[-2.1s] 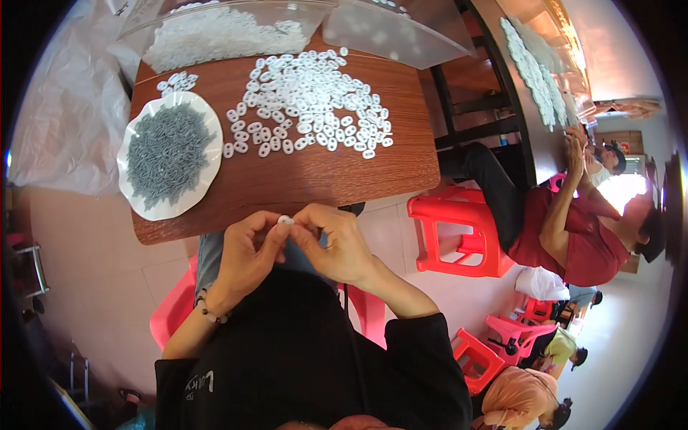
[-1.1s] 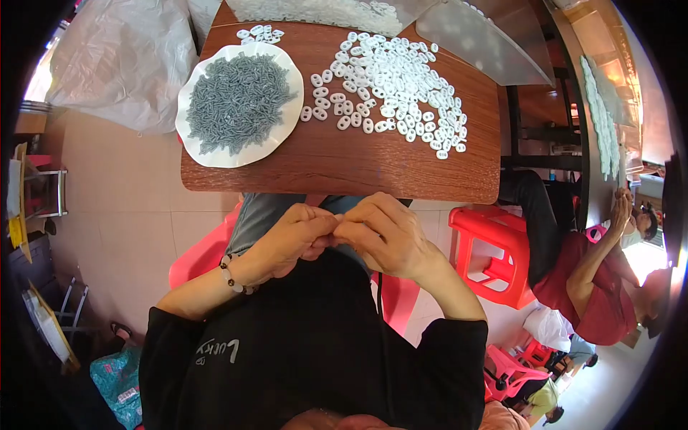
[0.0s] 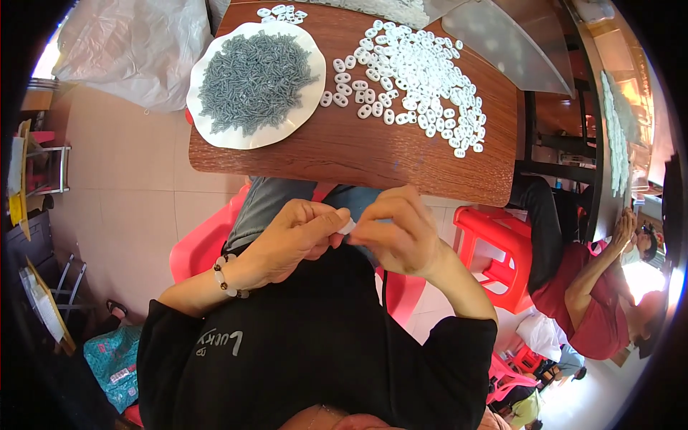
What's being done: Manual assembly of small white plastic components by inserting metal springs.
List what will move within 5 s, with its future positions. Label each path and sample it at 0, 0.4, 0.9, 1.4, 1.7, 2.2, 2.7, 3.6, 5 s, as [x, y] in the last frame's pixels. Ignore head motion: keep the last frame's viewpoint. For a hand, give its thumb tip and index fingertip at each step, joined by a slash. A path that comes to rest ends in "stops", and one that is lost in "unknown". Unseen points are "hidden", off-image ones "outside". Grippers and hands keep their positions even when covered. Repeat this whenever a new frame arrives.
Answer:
white oval plastic cord lock: [347, 226] [348, 218] [348, 209] [346, 204] [345, 200] [343, 194] [374, 186] hidden [269, 3]
left hand: [344, 213]/[345, 239] [345, 222]/[333, 248] [347, 208]/[340, 219] [353, 212]/[342, 224] [341, 195]/[334, 213] [333, 181]/[338, 202] [365, 170]/[372, 199] [361, 204]/[355, 244] [273, 16]/[270, 12]
right hand: [359, 234]/[362, 228] [355, 237]/[350, 229] [362, 212]/[368, 202] [351, 213]/[357, 215] [349, 208]/[351, 210] [355, 220]/[361, 215] [380, 194]/[389, 186] [369, 220]/[376, 215] [301, 153]/[286, 138]

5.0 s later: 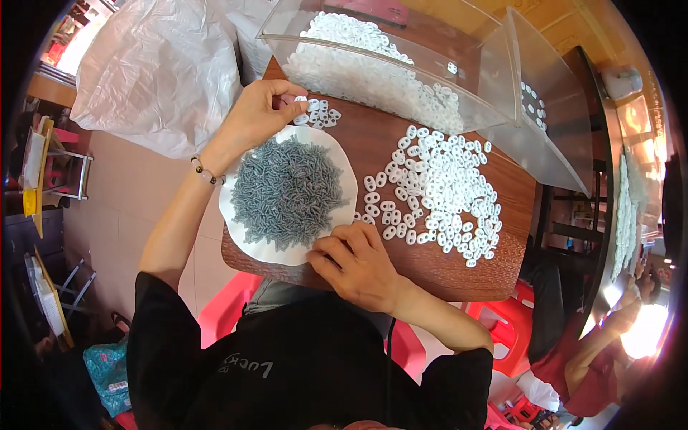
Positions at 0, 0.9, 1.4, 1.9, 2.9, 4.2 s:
white scalloped plate of metal springs: [288, 195] [286, 199] [277, 216] [284, 199] [290, 200] [290, 200]
left hand: [304, 107]/[301, 99] [290, 100]/[297, 111] [278, 123]/[287, 134] [290, 107]/[299, 120] [200, 151]/[220, 150] [342, 294]/[349, 290]
right hand: [327, 268]/[315, 255] [322, 277]/[305, 262] [314, 290]/[301, 278] [323, 273]/[305, 259] [432, 397]/[426, 378] [394, 225]/[399, 210]

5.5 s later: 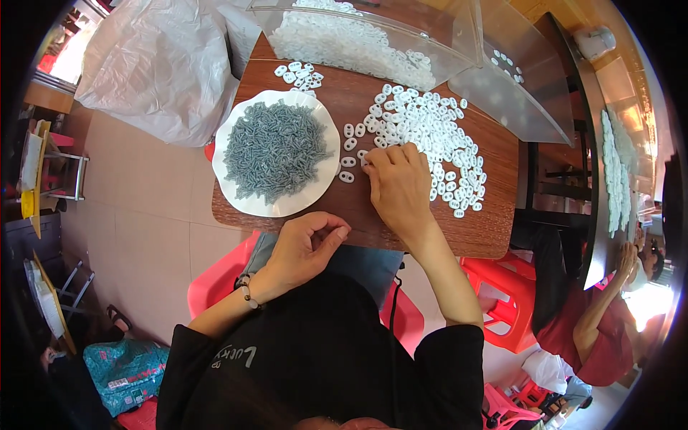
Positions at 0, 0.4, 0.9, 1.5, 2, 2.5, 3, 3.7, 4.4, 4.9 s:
white oval plastic shell: [346, 176] [346, 176] [353, 187] [351, 226] [347, 231] [334, 234] [338, 229] [343, 227] [292, 197] [257, 175]
left hand: [342, 233]/[345, 230] [343, 231]/[348, 231] [339, 224]/[346, 223] [347, 229]/[353, 220] [343, 224]/[361, 222] [329, 217]/[341, 235] [336, 212]/[348, 231] [341, 216]/[351, 227] [299, 198]/[308, 195] [276, 170]/[274, 178]
right hand: [372, 166]/[371, 157] [380, 170]/[381, 159] [362, 191]/[361, 181] [365, 234]/[362, 213] [353, 237]/[356, 228] [380, 168]/[367, 155] [379, 168]/[374, 158] [389, 157]/[384, 145] [406, 179]/[405, 169] [403, 214]/[401, 208]

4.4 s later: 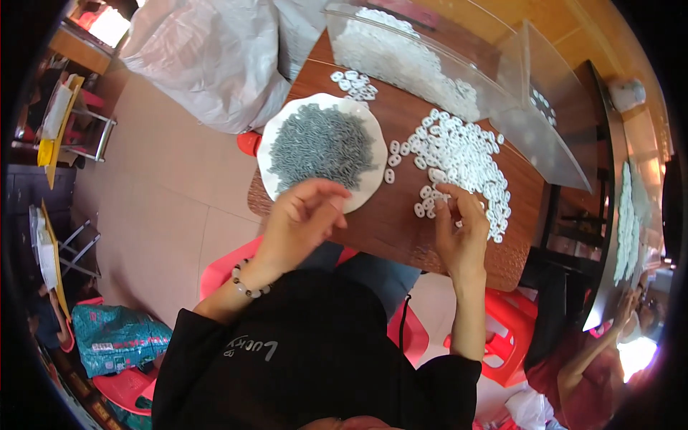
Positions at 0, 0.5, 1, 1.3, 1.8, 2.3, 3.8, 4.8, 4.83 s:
white oval plastic shell: [334, 201] [303, 173] [321, 160] [314, 167] [373, 225] [378, 229] [388, 224] hidden hidden
small white plastic insert: hidden hidden hidden [403, 206] [413, 236] [411, 239] [422, 228] [414, 241] [414, 241]
small metal spring: hidden hidden hidden hidden [401, 236] [403, 238] [415, 222] [405, 233] [404, 233]
left hand: [343, 204]/[351, 203] [323, 173]/[318, 180] [336, 166]/[332, 161] [340, 165]/[340, 176] [398, 233]/[388, 243] [403, 236]/[393, 242] [391, 219]/[401, 220] [388, 223]/[392, 230] [389, 224]/[392, 230]
right hand: [442, 203]/[442, 194] [433, 236]/[433, 230] [419, 227]/[417, 219] [403, 208]/[400, 199] [416, 237]/[415, 228] [414, 240]/[417, 234] [427, 231]/[424, 229] [421, 241]/[419, 244] [420, 242]/[418, 244]

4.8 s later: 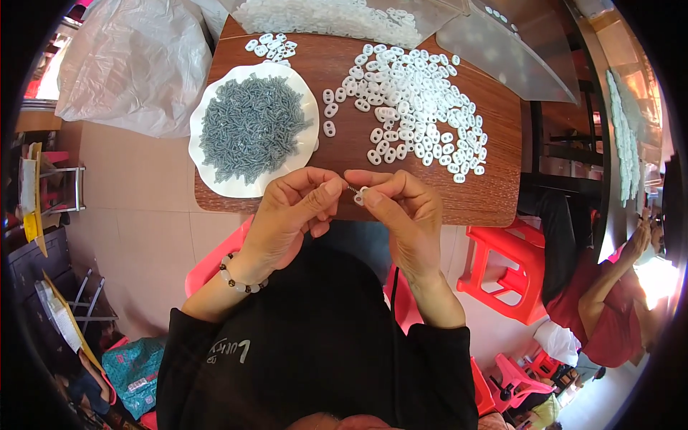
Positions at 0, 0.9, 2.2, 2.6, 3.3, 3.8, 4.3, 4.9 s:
small white plastic insert: [361, 196] [357, 179] hidden hidden hidden [375, 208] [362, 209] [360, 208]
small metal spring: [351, 188] [350, 178] hidden hidden hidden hidden hidden [354, 210]
left hand: [330, 182]/[339, 189] [336, 170]/[349, 175] [327, 208]/[337, 207] [321, 200]/[334, 205] [341, 219]/[350, 227] [341, 204]/[344, 208] [346, 209]/[345, 212] [351, 209]/[350, 211]
right hand: [372, 194]/[371, 198] [368, 179]/[365, 181] [335, 145]/[332, 140] [345, 150]/[347, 145] [362, 229]/[360, 222] [381, 209]/[378, 196] [368, 210]/[369, 207] [368, 211]/[370, 207]

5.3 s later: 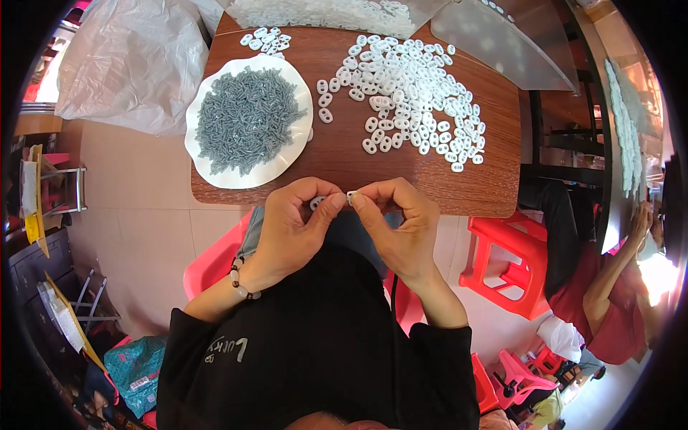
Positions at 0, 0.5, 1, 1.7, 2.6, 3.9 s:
white oval plastic shell: [317, 202] [316, 198] [314, 196] [311, 194] [314, 193] [358, 215]
small white plastic insert: [351, 198] [351, 193] [363, 186] [355, 188] [355, 183] [372, 201]
small metal spring: [350, 194] [351, 189] [352, 184] [349, 188] [349, 184] [365, 195]
left hand: [341, 199]/[339, 201] [341, 192]/[343, 197] [325, 186]/[340, 181] [339, 184]/[343, 187] [336, 184]/[346, 185] [347, 212]/[354, 196]
right hand: [359, 200]/[362, 197] [359, 196]/[361, 194] [371, 186]/[369, 184] [362, 190]/[362, 187] [362, 185]/[362, 184] [383, 201]/[378, 198]

